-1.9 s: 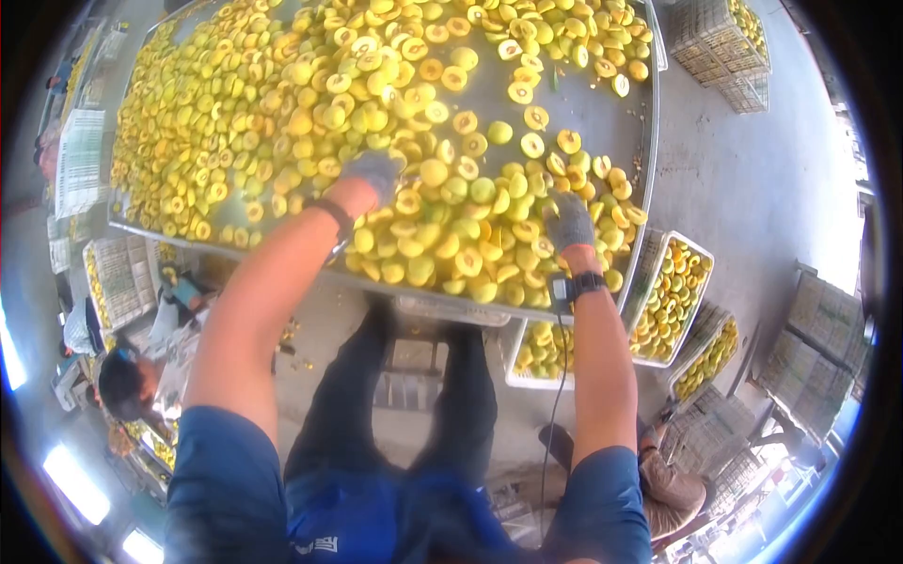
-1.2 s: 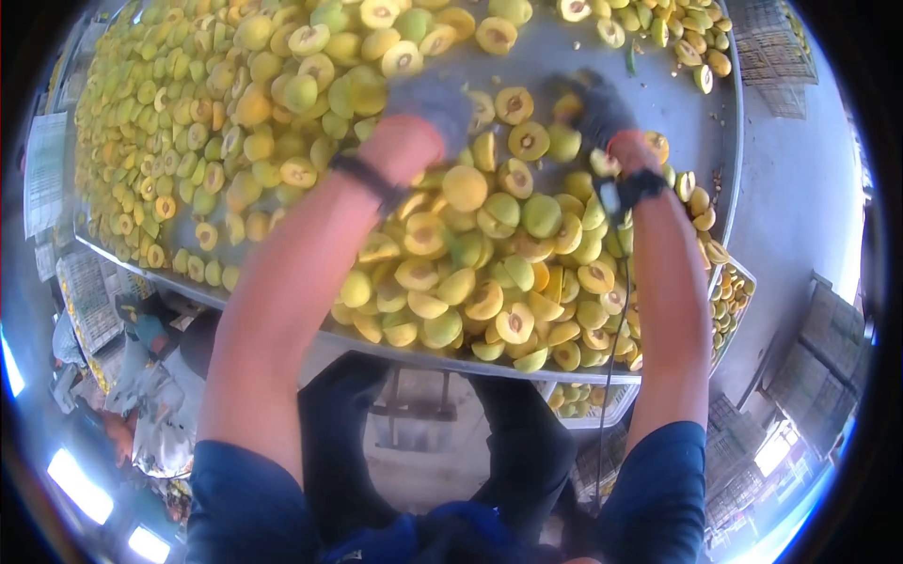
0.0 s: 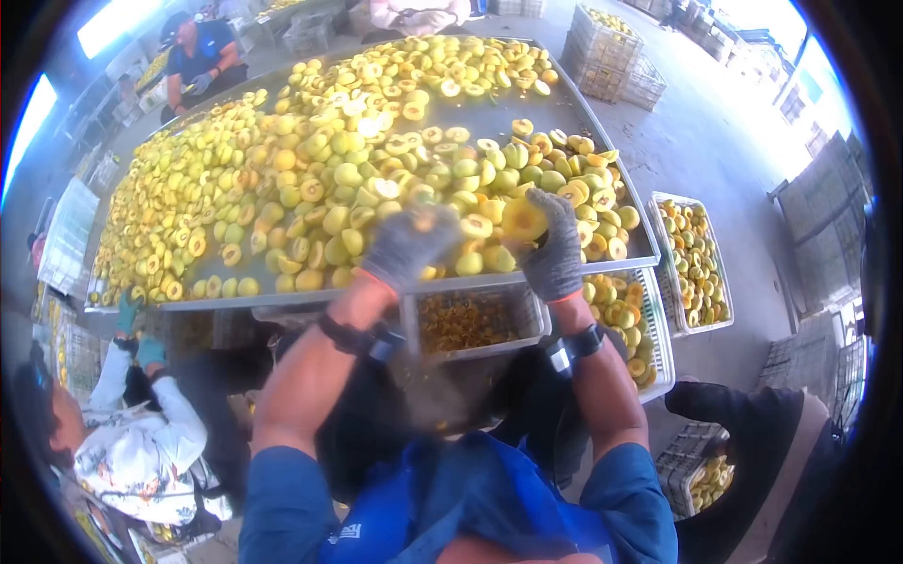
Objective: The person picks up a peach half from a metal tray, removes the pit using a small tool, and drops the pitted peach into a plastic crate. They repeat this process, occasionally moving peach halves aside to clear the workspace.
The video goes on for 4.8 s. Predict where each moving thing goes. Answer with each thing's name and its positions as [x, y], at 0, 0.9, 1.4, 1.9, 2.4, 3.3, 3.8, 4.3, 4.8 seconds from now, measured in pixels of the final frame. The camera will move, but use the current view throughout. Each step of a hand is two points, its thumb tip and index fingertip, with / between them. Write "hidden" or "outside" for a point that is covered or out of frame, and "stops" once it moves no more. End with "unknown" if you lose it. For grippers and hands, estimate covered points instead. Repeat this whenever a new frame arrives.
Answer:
small pitting tool: hidden [449, 254] [461, 276] [468, 275] [468, 260] [470, 262] [493, 265] [493, 269] [496, 277]
yellow peach half: [523, 220] [489, 239] [476, 241] [473, 243] [476, 244] [468, 247] [492, 250] [494, 255] [494, 262]
left hand: [449, 227]/[448, 217] [454, 273]/[457, 277] [456, 259]/[471, 278] [461, 259]/[471, 274] [464, 254]/[473, 273] [471, 271]/[478, 276] [490, 301]/[494, 280] [491, 274]/[490, 294] [489, 288]/[491, 291]
right hand: [508, 239]/[538, 192] [499, 219]/[477, 218] [489, 226]/[471, 218] [489, 228]/[475, 224] [493, 227]/[477, 225] [475, 243]/[470, 231] [502, 231]/[489, 226] [502, 234]/[486, 233] [491, 245]/[483, 246]

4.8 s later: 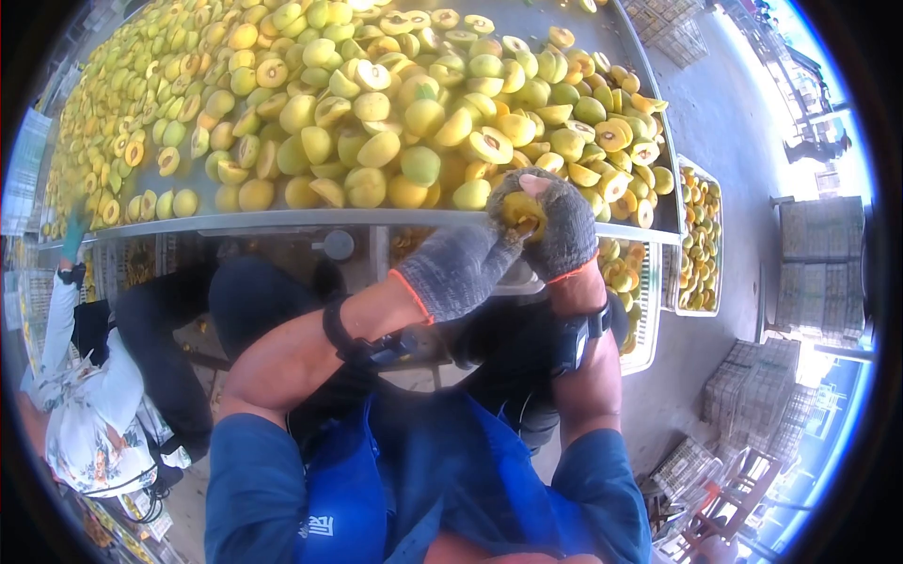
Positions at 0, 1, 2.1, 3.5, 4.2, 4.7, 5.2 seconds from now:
small pitting tool: [519, 234] hidden [506, 226] [507, 231] [509, 229] [504, 231] [498, 239]
yellow peach half: hidden hidden [534, 192] [525, 217] [525, 217] [521, 218] [518, 220]
left hand: [508, 249]/[506, 250] [462, 268]/[450, 265] [505, 239]/[502, 265] [513, 252]/[511, 246] [512, 244]/[509, 246] [514, 246]/[508, 249] [506, 252]/[501, 250]
right hand: [526, 191]/[510, 186] [625, 238]/[635, 231] [543, 178]/[524, 160] [552, 216]/[530, 192] [550, 200]/[522, 194] [542, 200]/[517, 197] [534, 212]/[515, 207]

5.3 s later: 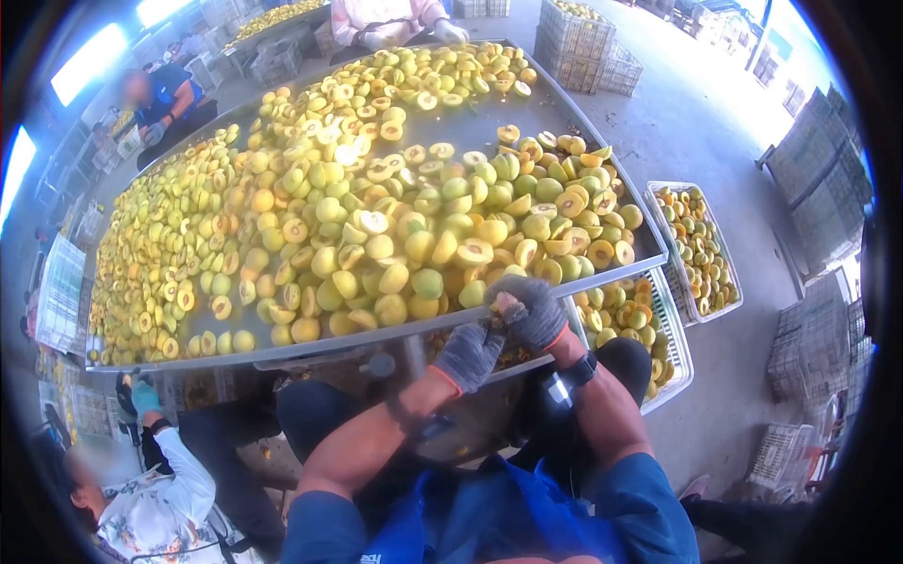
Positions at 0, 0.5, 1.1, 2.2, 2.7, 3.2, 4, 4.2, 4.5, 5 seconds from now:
small pitting tool: [495, 324] [483, 332] [496, 323] [493, 340] [492, 316] hidden hidden hidden [479, 325] [477, 330]
yellow peach half: [499, 306] [493, 322] [498, 311] [502, 317] [498, 306] [493, 314] [493, 312] [492, 314] [482, 316] [475, 319]
left hand: [500, 330]/[502, 329] [499, 336]/[506, 333] [501, 328]/[498, 336] [492, 358]/[501, 344] [502, 323]/[493, 323] [500, 341]/[482, 345] [498, 338]/[479, 342] [499, 338]/[479, 344] [494, 341]/[485, 336] [477, 332]/[483, 336]
right hand: [504, 296]/[494, 296] [495, 313]/[490, 309] [500, 297]/[492, 298] [502, 302]/[496, 303] [502, 290]/[494, 298] [494, 294]/[485, 303] [491, 306]/[485, 300] [489, 297]/[484, 302] [483, 300]/[477, 309] [478, 311]/[470, 306]

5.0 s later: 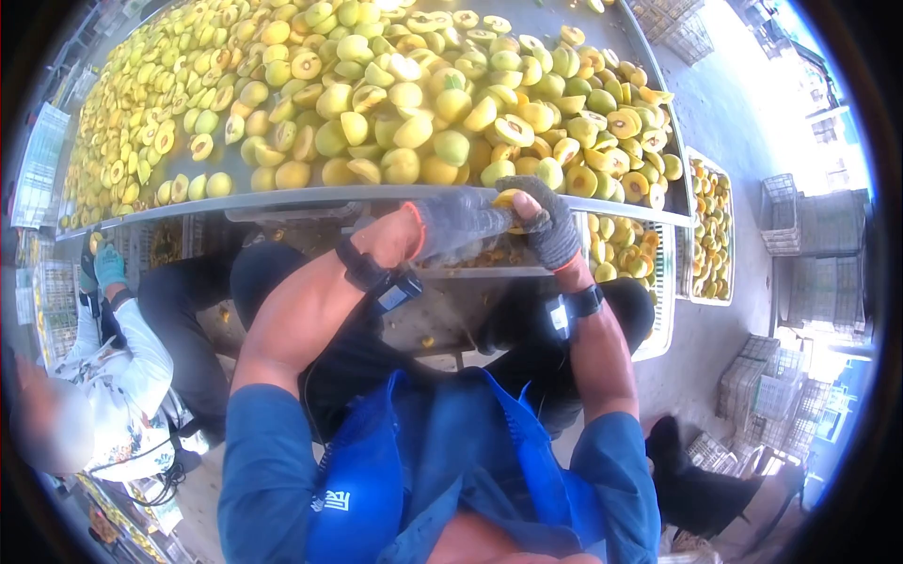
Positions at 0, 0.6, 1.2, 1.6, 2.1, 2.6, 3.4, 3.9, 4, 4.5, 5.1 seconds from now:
small pitting tool: [505, 217] [482, 244] [489, 244] [493, 244] [496, 244] [524, 225] [536, 223] [535, 235] [531, 234] [526, 228] [520, 221]
yellow peach half: [508, 203] [519, 210] [585, 219] hidden hidden hidden hidden hidden hidden hidden hidden
yellow-green peach half: hidden hidden hidden hidden [597, 165] [570, 184] [559, 213] [554, 222] [550, 223] [548, 217] [548, 238]
left hand: [506, 219]/[508, 226] [506, 237]/[517, 226] [482, 240]/[464, 230] [486, 238]/[459, 231] [506, 251]/[490, 242] [533, 229]/[535, 229] [546, 228]/[534, 231] [543, 244]/[522, 241] [538, 249]/[518, 244] [523, 245]/[526, 235] [525, 258]/[507, 254]
right hand: [516, 195]/[504, 188] [529, 213]/[528, 183] [607, 210]/[598, 189] [664, 251]/[676, 235] [583, 185]/[593, 169] [570, 192]/[572, 154] [597, 177]/[550, 181] [565, 191]/[542, 196] [560, 192]/[542, 194] [558, 181]/[539, 189] [548, 200]/[537, 214]

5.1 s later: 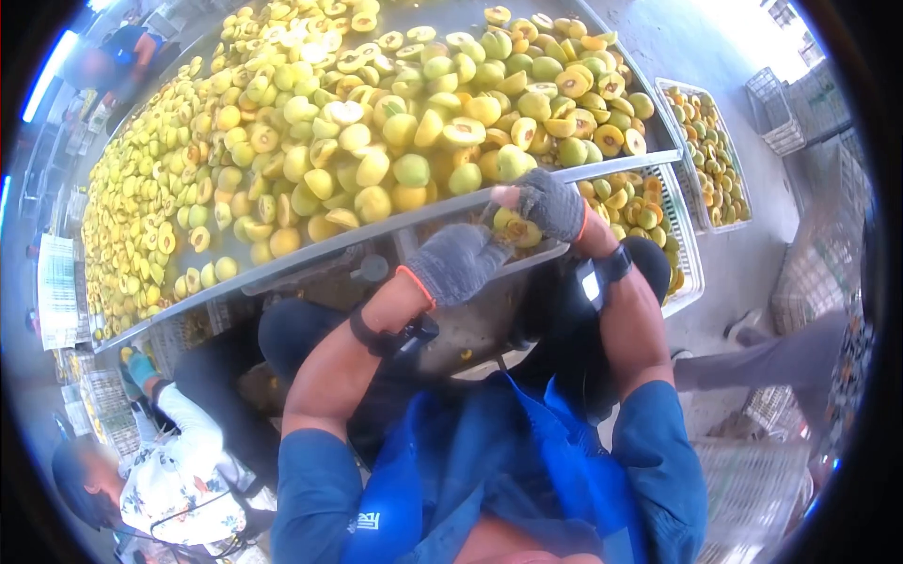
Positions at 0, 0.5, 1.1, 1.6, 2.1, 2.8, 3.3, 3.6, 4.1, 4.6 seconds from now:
small pitting tool: [488, 217] [473, 212] [483, 236] [490, 233] [483, 239] [479, 230] [477, 225] [476, 222] [479, 192] [489, 189]
yellow-green peach half: [516, 226] [494, 189] [495, 194] [499, 193] [491, 197] [525, 187] hidden hidden hidden hidden
yellow peach half: hidden hidden hidden hidden hidden hidden [549, 128] [542, 121] [499, 159] [495, 166]
left hand: [503, 252]/[488, 253] [493, 216]/[497, 227] [489, 242]/[489, 233] [504, 248]/[501, 235] [491, 225]/[498, 230] [469, 234]/[451, 235] [473, 245]/[452, 244] [477, 236]/[458, 233] [478, 201]/[492, 224] [499, 204]/[504, 200]
right hand: [501, 189]/[500, 206] [514, 184]/[495, 163] [507, 192]/[500, 168] [513, 186]/[501, 167] [502, 192]/[497, 170] [515, 182]/[532, 158] [550, 144]/[537, 116] [539, 128]/[537, 110] [524, 136]/[489, 134] [516, 162]/[495, 146]

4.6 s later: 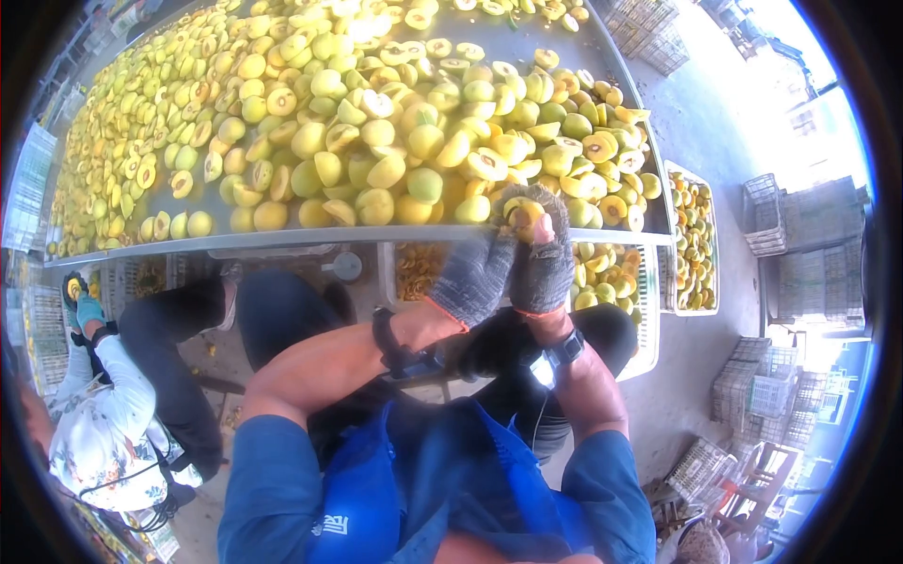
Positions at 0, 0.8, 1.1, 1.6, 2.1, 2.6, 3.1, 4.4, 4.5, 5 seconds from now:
small pitting tool: [506, 233] [521, 244] [523, 253] [522, 250] [518, 266] [509, 279] [493, 276] hidden hidden [477, 247]
yellow peach half: [523, 214] [532, 224] [531, 236] [534, 241] [529, 245] [527, 241] [520, 246] [490, 240] [486, 244] [494, 250]
left hand: [513, 250]/[517, 246] [522, 259]/[527, 254] [521, 257]/[524, 272] [520, 252]/[523, 271] [525, 267]/[526, 287] [509, 251]/[525, 274] [491, 245]/[516, 267] [477, 234]/[482, 237] [475, 225]/[482, 236] [487, 229]/[493, 242]
right hand: [547, 218]/[528, 194] [559, 213]/[529, 204] [548, 215]/[522, 217] [557, 217]/[523, 203] [551, 225]/[517, 231] [559, 234]/[521, 223] [538, 246]/[522, 218] [503, 249]/[494, 210] [500, 254]/[490, 213] [511, 249]/[503, 227]

